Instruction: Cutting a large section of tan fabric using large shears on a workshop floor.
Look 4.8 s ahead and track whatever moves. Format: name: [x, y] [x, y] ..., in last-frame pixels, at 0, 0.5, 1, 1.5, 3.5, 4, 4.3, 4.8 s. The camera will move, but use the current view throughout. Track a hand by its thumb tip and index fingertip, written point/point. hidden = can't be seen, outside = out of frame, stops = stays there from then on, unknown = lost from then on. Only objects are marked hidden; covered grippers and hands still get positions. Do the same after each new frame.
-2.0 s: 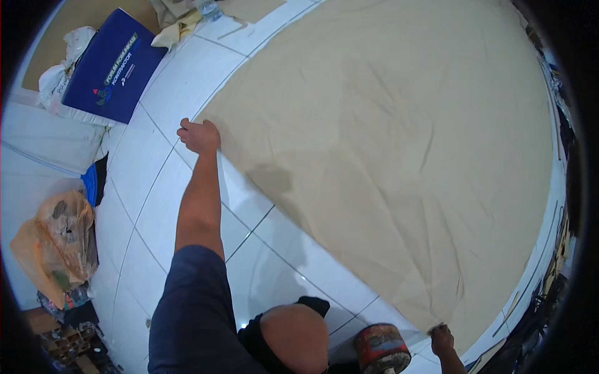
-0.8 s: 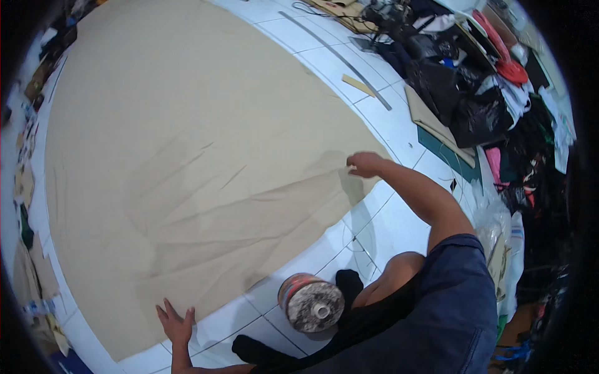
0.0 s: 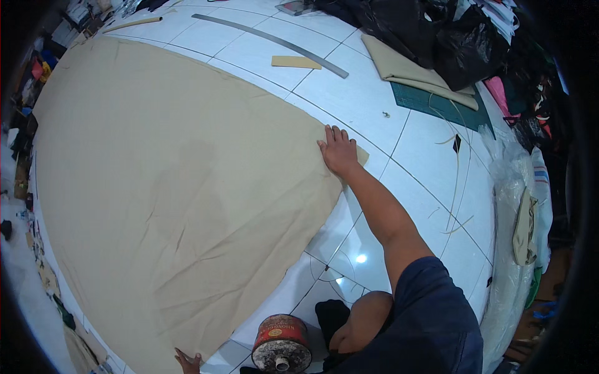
large tan fabric sheet: [178, 178] [176, 192] [176, 192] [176, 192] [149, 296] [150, 300] [148, 299] [148, 282]
red tin can: [282, 345] [282, 345] [283, 350] [286, 340] [256, 354] [276, 341] [263, 350] [264, 354]
left hand: [200, 356]/[174, 349] [204, 351]/[179, 348] [194, 354]/[180, 363] unknown
right hand: [322, 143]/[330, 127] [312, 166]/[314, 144] [292, 359]/[272, 346] [304, 350]/[282, 341] [273, 366]/[255, 359] [282, 349]/[294, 345] [277, 363]/[264, 351] outside/[267, 360]

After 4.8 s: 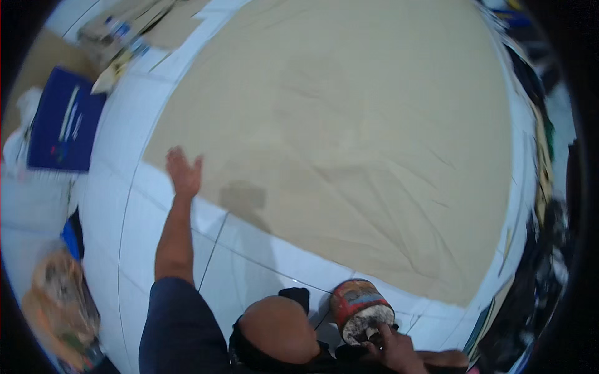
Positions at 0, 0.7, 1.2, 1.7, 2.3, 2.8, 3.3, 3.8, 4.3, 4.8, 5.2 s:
large tan fabric sheet: [342, 131] [342, 131] [427, 154] [386, 4] stops
red tin can: [362, 313] [345, 306] [345, 306] [345, 306] [353, 309] [428, 249] [433, 159] [432, 167] stops
right hand: [371, 346]/[380, 325] [452, 275]/[465, 268] [468, 262]/[475, 262] [456, 253]/[463, 245] [359, 329]/[361, 317] [448, 256]/[455, 251] [440, 164]/[445, 161] [436, 298]/[439, 284] outside [534, 324]/[528, 326] [533, 311]/[530, 314]

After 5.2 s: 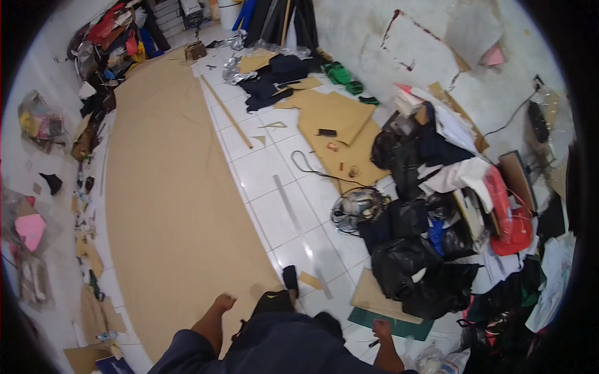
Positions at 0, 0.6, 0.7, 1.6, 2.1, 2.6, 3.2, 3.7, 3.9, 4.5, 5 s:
large black shears: [211, 67] [211, 67] [211, 67] [211, 67] [211, 67] [211, 67] [211, 67] [211, 67] [208, 68] [193, 61] [183, 59]
left hand: [232, 300]/[228, 302] [216, 220]/[215, 228] [212, 211]/[213, 218] [181, 118]/[181, 125] [180, 92]/[180, 98] [182, 73]/[183, 77] [204, 54]/[206, 57] [221, 57]/[223, 56] [222, 56]/[223, 54] [225, 57]/[229, 58] [234, 69]/[238, 71]
right hand: [370, 319]/[370, 323] [352, 201]/[352, 203] [347, 156]/[350, 157] [279, 98]/[281, 98] [212, 48]/[215, 50] [207, 50]/[209, 51] [206, 52]/[209, 53] [221, 73]/[222, 72] [218, 75]/[219, 72] [201, 64]/[203, 63] [188, 63]/[187, 63]

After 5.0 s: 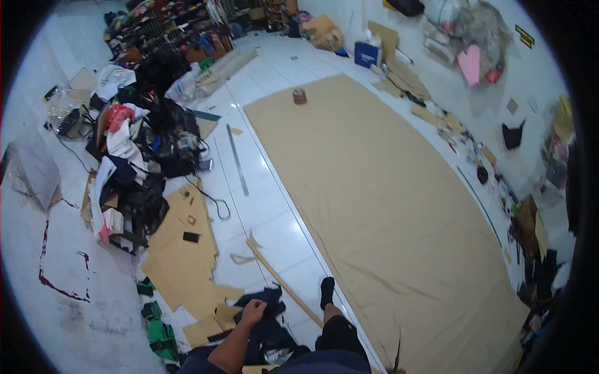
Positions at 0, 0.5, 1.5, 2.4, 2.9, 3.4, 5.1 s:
large tan fabric sheet: [388, 215] [388, 215] [388, 215] [388, 215] [388, 215] [388, 215] [279, 109]
large black shears: [398, 355] [373, 195] [281, 101] [252, 77] [234, 58] [238, 63] [245, 83]
left hand: [267, 306]/[263, 306] [229, 297]/[229, 299] [204, 171]/[203, 175] [200, 97]/[200, 101] [214, 77]/[214, 78] [220, 79]/[219, 81] [249, 112]/[249, 114]
right hand: [389, 364]/[393, 366] [373, 211]/[378, 221] [285, 116]/[293, 122] [253, 93]/[259, 100] [228, 78]/[233, 80] [228, 81]/[229, 85] [234, 99]/[234, 100]

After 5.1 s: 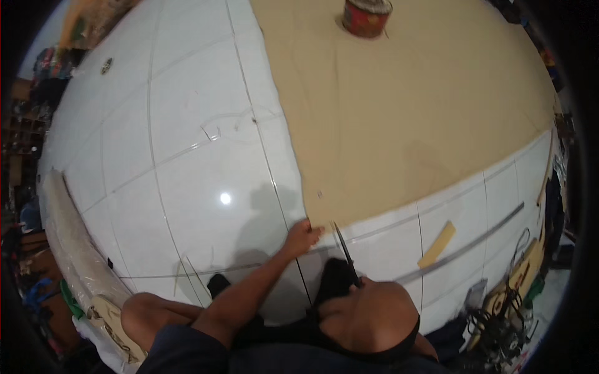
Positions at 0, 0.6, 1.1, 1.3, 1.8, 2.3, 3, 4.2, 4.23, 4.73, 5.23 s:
large tan fabric sheet: [407, 98] [412, 144] [414, 138] [410, 136] [409, 124] [412, 120] [410, 99] [400, 84] [397, 85] [386, 73] [380, 56]
large black shears: [349, 260] [350, 259] [339, 248] [336, 247] [338, 247] [336, 229] [328, 206] [318, 169] [319, 169] [312, 150] [305, 127]
left hand: [323, 229]/[323, 230] [328, 223]/[325, 230] [328, 226]/[326, 230] [325, 226]/[323, 230] [325, 226]/[324, 232] [326, 227]/[325, 235] [324, 227]/[323, 235] [323, 233]/[324, 236] [323, 234]/[324, 236] [321, 238]/[323, 239] [322, 240]/[320, 244]
right hand: [341, 310]/[339, 307] [347, 320]/[348, 318] [339, 272]/[340, 277] [335, 270]/[338, 275] [335, 270]/[340, 278] [332, 250]/[337, 258] [325, 227]/[328, 238] [315, 188]/[325, 202] [315, 188]/[325, 203] [310, 170]/[318, 184] [303, 142]/[311, 160]

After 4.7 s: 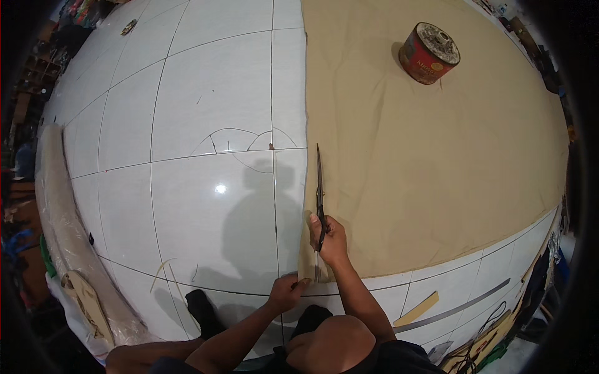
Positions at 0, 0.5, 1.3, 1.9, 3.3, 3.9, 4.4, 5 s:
large tan fabric sheet: [431, 140] [430, 124] [432, 127] [433, 125] [437, 127] [430, 122] [449, 131] [449, 131]
large black shears: [320, 194] [320, 168] [320, 132] [320, 93] [314, 52] [308, 38] [334, 88] [389, 373]
left hand: [306, 282]/[308, 281] [306, 283]/[303, 285] [305, 284]/[305, 284] [306, 285]/[306, 283] [306, 287]/[305, 286] [307, 288]/[308, 285] [183, 236]/[188, 229] [96, 286]/[103, 282]
right hand: [312, 217]/[317, 232] [314, 187]/[317, 207] [314, 145]/[318, 167] [314, 102]/[314, 128] [306, 50]/[312, 72] [304, 34]/[312, 53] [330, 114]/[339, 131] outside

